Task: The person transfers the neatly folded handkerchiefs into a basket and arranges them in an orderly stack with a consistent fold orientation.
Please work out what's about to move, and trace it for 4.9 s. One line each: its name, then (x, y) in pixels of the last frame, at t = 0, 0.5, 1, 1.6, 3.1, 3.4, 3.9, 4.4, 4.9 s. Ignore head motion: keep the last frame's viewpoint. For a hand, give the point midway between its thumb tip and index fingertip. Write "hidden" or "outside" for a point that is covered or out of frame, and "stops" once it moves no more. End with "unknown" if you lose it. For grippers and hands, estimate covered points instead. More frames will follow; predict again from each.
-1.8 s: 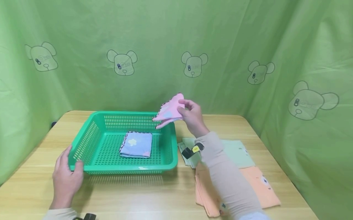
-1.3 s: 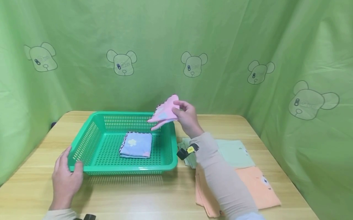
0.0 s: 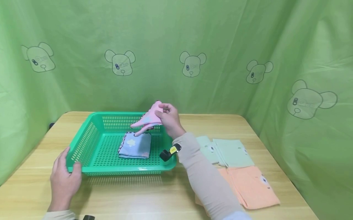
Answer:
pink handkerchief with dark trim: (149, 118) (144, 119) (140, 121) (135, 131) (134, 138) (134, 140) stops
right hand: (166, 109) (161, 110) (156, 113) (150, 120) (151, 136) (150, 138) (152, 134) (152, 133) (149, 128)

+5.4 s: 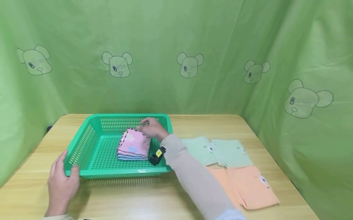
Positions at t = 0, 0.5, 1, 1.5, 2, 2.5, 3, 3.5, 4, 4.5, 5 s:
right hand: (148, 125) (154, 122) (164, 117) (181, 112) (203, 109) (213, 111) (226, 118) (238, 128) (248, 141) (250, 150) (249, 141)

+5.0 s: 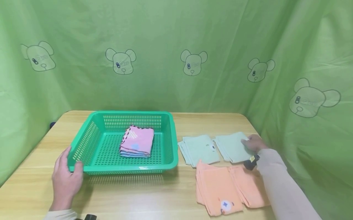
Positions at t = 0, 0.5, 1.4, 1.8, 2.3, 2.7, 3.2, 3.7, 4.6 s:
light green folded handkerchief: (233, 147) (235, 142) (235, 134) (236, 131) (235, 126) (234, 127) (232, 127) (227, 124) (216, 120)
right hand: (252, 141) (252, 137) (253, 127) (250, 124) (249, 121) unknown

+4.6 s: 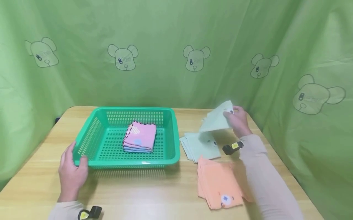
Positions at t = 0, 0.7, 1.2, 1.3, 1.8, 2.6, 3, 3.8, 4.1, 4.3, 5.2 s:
light green folded handkerchief: (217, 119) (210, 116) (205, 115) (204, 114) (198, 113) (187, 109) (180, 110) (170, 114) (165, 116) (162, 117) (150, 116)
right hand: (236, 109) (229, 107) (224, 105) (223, 105) (217, 103) (207, 99) (199, 99) (186, 103) (182, 105) (179, 105) (169, 107)

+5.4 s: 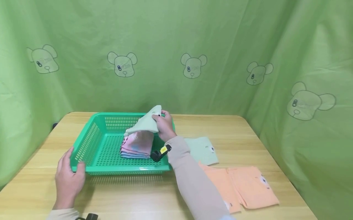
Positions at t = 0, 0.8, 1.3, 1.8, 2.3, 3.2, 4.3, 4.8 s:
light green folded handkerchief: (145, 123) (135, 125) (137, 137) (137, 138) stops
right hand: (163, 113) (154, 120) (160, 134) (162, 136) (160, 135) (160, 127) (174, 114) (191, 114)

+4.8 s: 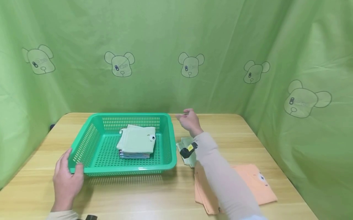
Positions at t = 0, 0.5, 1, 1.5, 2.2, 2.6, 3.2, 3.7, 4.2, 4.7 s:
light green folded handkerchief: (188, 152) (188, 152) (188, 152) (188, 152) (197, 150) (197, 149) (198, 145) (198, 143) (198, 141) (198, 139)
right hand: (189, 113) (204, 117) (214, 123) (218, 132) (217, 142) (216, 142) (217, 136) (216, 132) (212, 130) (212, 127)

